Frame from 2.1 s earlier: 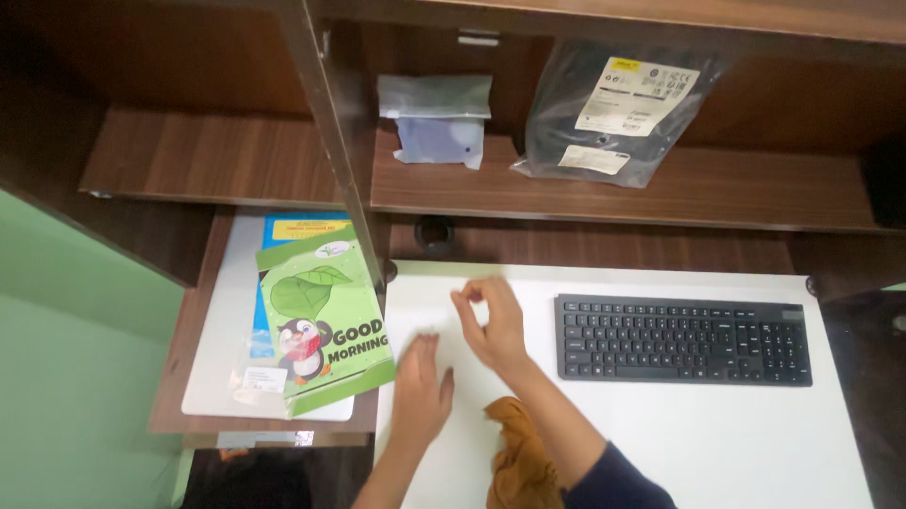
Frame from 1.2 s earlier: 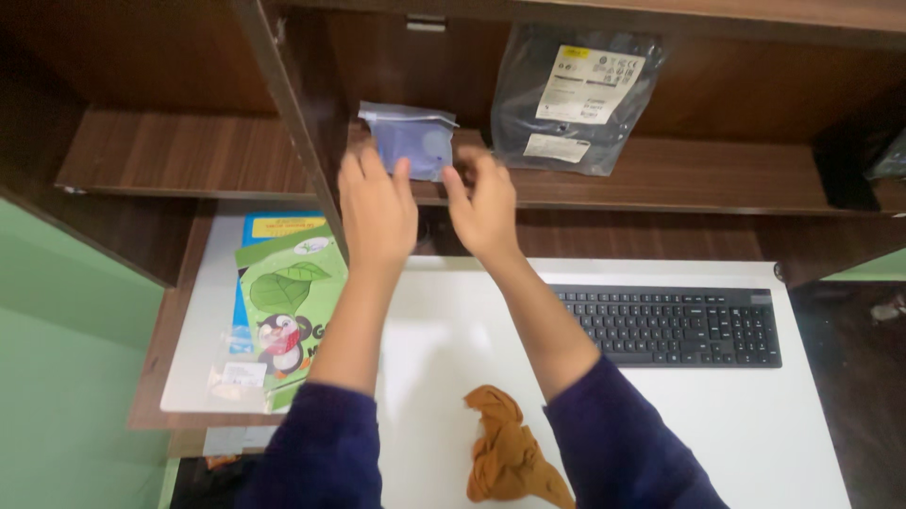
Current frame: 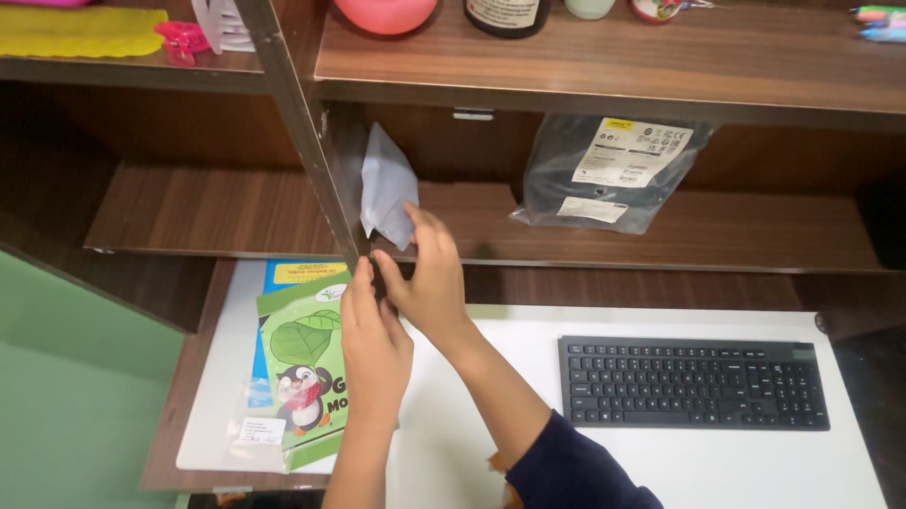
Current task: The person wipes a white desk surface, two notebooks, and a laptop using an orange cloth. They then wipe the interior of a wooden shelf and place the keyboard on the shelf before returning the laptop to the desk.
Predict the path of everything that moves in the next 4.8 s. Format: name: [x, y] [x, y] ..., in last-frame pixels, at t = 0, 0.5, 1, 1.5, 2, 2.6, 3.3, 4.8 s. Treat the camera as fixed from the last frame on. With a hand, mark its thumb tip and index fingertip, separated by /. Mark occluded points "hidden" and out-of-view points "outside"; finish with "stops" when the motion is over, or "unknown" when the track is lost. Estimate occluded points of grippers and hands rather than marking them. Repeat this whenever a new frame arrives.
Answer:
small frosted pouch with bluish item: [388, 187] [395, 193] [395, 193] [395, 185] [334, 309] [371, 372] [523, 314] [474, 221]
large gray plastic bag with labels: [612, 173] [612, 173] [608, 201] [515, 196] [385, 182] [382, 194] [422, 223] [422, 223]
orange cloth: [504, 481] [504, 481] [504, 481] [504, 481] [504, 481] [504, 481] [504, 481] outside
left hand: [386, 301]/[364, 259] [484, 336]/[468, 299] [503, 301]/[482, 270] [424, 205]/[365, 199] [308, 340]/[300, 336] [346, 410]/[336, 414] [475, 314]/[450, 289] [456, 494]/[439, 469]
right hand: [379, 254]/[409, 204] [602, 232]/[705, 213] [567, 244]/[601, 224] [491, 249]/[530, 226] [409, 258]/[435, 186] [369, 286]/[452, 187] [548, 288]/[547, 285] outside/[529, 465]

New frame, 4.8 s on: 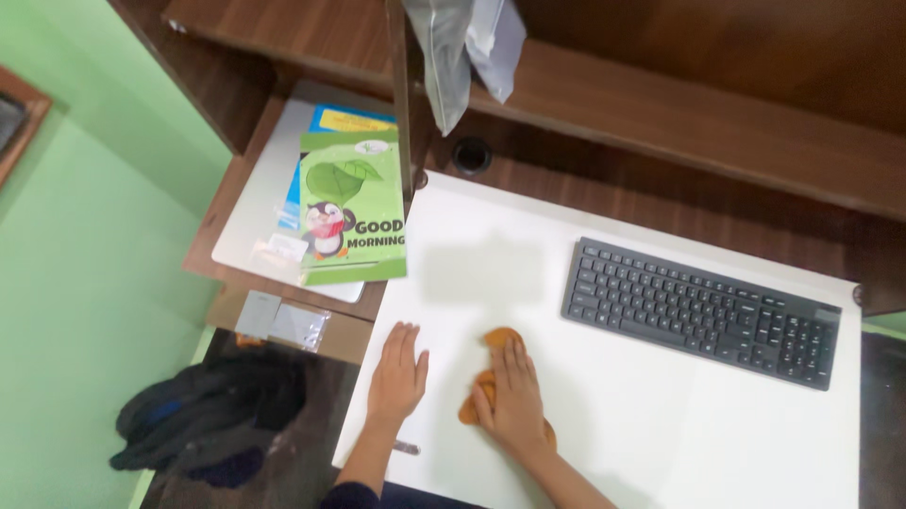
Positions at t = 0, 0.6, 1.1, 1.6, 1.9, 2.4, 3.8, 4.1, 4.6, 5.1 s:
orange cloth: [495, 385] [468, 258] [411, 373] [431, 343] stops
small clear zip bag with white label: [285, 243] [285, 243] [285, 243] [285, 243] [240, 229] [299, 251] [540, 60] stops
green penguin notebook: [353, 206] [353, 206] [353, 206] [353, 206] [353, 206] [353, 206] [353, 206] [353, 206] [333, 231] [344, 258]
left hand: [424, 355]/[414, 330] [412, 347]/[408, 326] [365, 346]/[366, 338] [292, 254]/[239, 224] [257, 242]/[248, 232] [284, 264]/[296, 250] [425, 275]/[422, 262] [344, 254]/[297, 246] [322, 287]/[319, 267] [292, 191]/[266, 177]
right hand: [474, 387]/[496, 347] [456, 259]/[474, 227] [410, 370]/[409, 359] [316, 288]/[344, 263] [403, 240]/[438, 226] [333, 277]/[332, 279] [546, 137]/[546, 90] [407, 273]/[415, 248] [378, 254]/[415, 235] [387, 264]/[387, 269]

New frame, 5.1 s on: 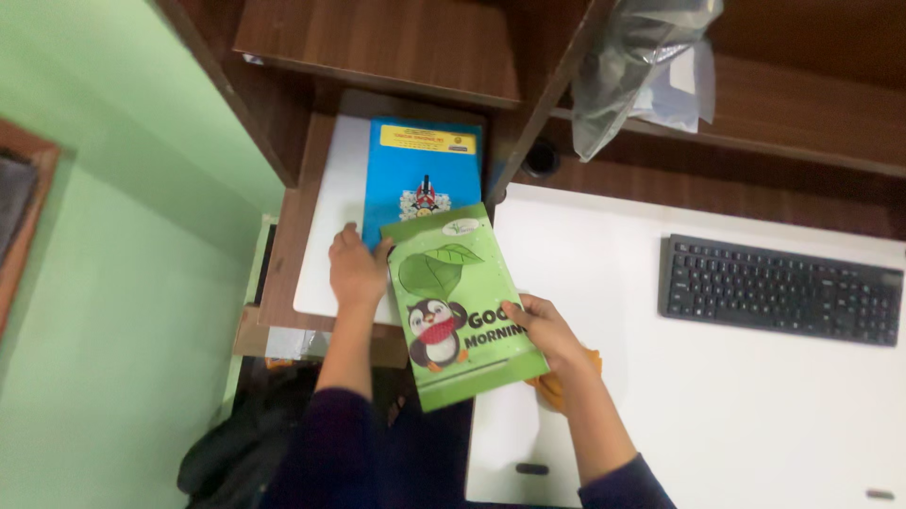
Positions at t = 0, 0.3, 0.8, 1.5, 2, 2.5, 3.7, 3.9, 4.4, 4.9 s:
orange cloth: [558, 387] [558, 387] [558, 387] [558, 387] [558, 387] [558, 387] [570, 397] [646, 407] [626, 371] [618, 294]
green penguin notebook: [460, 305] [474, 324] [471, 287] [442, 305] [367, 239] [432, 299] [627, 380] stops
blue cartoon notebook: [422, 188] [410, 211] [345, 271] [351, 223] [415, 199] [509, 364] [558, 343] stops
left hand: [387, 238]/[353, 225] [384, 247]/[371, 256] [303, 328]/[301, 321] [301, 261]/[284, 233] [339, 261]/[300, 225] [379, 298]/[372, 258] [585, 434]/[564, 385] [637, 459]/[610, 399] [595, 415]/[588, 375] [593, 407]/[590, 375]
right hand: [505, 305]/[498, 308] [530, 315]/[516, 310] [530, 310]/[518, 289] [492, 313]/[478, 301] [422, 234]/[430, 210] [468, 331]/[497, 275] [639, 413]/[636, 371] [652, 429]/[664, 390] [606, 394]/[602, 360] [614, 309]/[621, 280]

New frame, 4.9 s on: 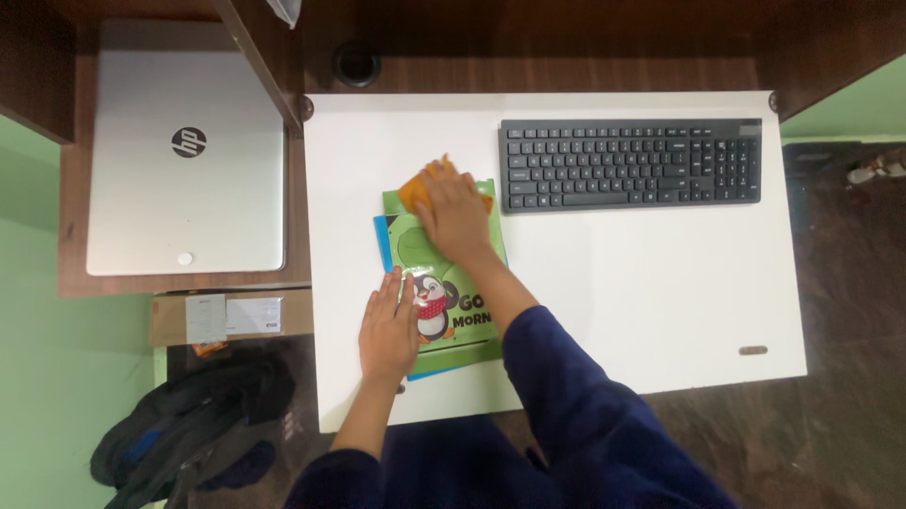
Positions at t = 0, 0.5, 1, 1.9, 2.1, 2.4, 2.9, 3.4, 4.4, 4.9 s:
orange cloth: [436, 189] [461, 296] [483, 313] [525, 328] [522, 328] [534, 330] [478, 307] [412, 283] [461, 251] [433, 360]
green penguin notebook: [442, 276] [442, 276] [442, 276] [440, 272] [439, 283] [464, 271] [422, 281] [422, 289] stops
left hand: [416, 309]/[410, 278] [408, 308]/[401, 273] [398, 317]/[404, 276] [410, 322]/[389, 293] [439, 346]/[391, 321] [441, 369]/[439, 335] [456, 369]/[429, 329] [419, 368]/[368, 327] [420, 366]/[368, 327] [430, 376]/[390, 334]
right hand: [420, 203]/[426, 170] [442, 317]/[449, 280] [477, 331]/[478, 296] [516, 342]/[530, 314] [524, 332]/[526, 318] [549, 324]/[546, 313] [477, 325]/[489, 298] [403, 301]/[398, 275] [462, 262]/[473, 231] [431, 380]/[428, 349]

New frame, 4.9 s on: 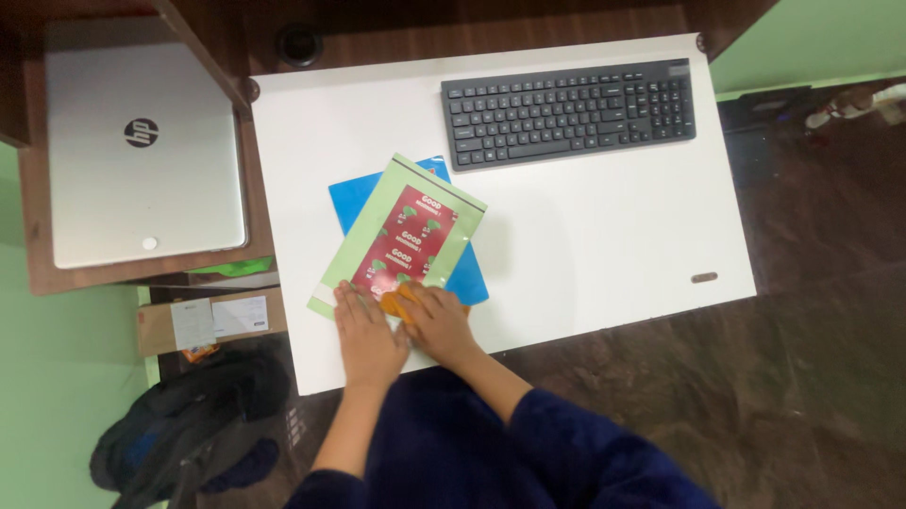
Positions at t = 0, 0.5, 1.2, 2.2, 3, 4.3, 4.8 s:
orange cloth: [405, 304] [561, 275] [591, 279] [341, 208] [388, 284] [382, 290] [503, 291]
green penguin notebook: [401, 247] [417, 262] [573, 260] stops
blue cartoon notebook: [462, 276] [462, 276] [462, 276] [462, 276] [462, 276] [396, 255] [413, 298]
left hand: [405, 322]/[363, 286] [435, 317]/[429, 288] [491, 283]/[494, 267] [378, 293]/[354, 262] [369, 287]/[353, 255] [341, 311]/[310, 291] [390, 324]/[344, 284]
right hand: [406, 324]/[400, 294] [572, 267]/[568, 256] [603, 275]/[611, 261] [345, 221]/[331, 205] [395, 301]/[388, 268] [387, 309]/[386, 278] [496, 297]/[496, 265]

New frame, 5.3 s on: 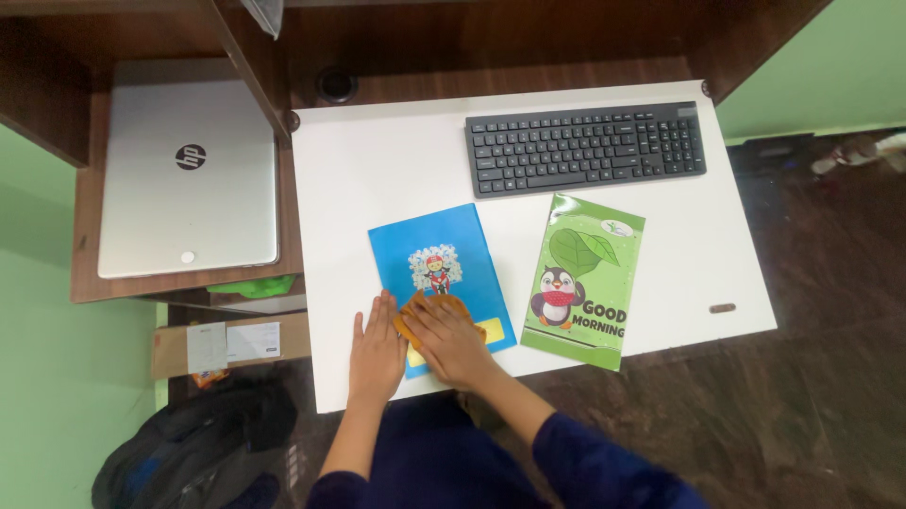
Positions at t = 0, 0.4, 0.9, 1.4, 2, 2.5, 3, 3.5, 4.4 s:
orange cloth: [429, 315] [388, 250] [461, 237] [430, 316] [433, 276] [509, 323] [615, 344] [627, 352] [596, 367]
green penguin notebook: [583, 281] [583, 281] [583, 281] [583, 281] [583, 281] [583, 281] [577, 276] [586, 282] [526, 302]
blue cartoon notebook: [440, 286] [440, 286] [440, 286] [440, 286] [440, 286] [459, 275] [519, 268] [540, 290] [631, 264]
left hand: [404, 334]/[390, 298] [409, 331]/[395, 299] [402, 330]/[393, 295] [402, 331]/[389, 295] [410, 329]/[390, 297] [476, 337]/[452, 297] [477, 308]/[476, 284] [454, 335]/[445, 321] [513, 315]/[479, 298]
right hand: [417, 344]/[406, 311] [393, 265]/[376, 239] [457, 251]/[463, 223] [418, 338]/[417, 304] [434, 299]/[435, 269] [497, 332]/[507, 312] [602, 325]/[631, 331] [628, 340]/[645, 333] [590, 357]/[600, 335]

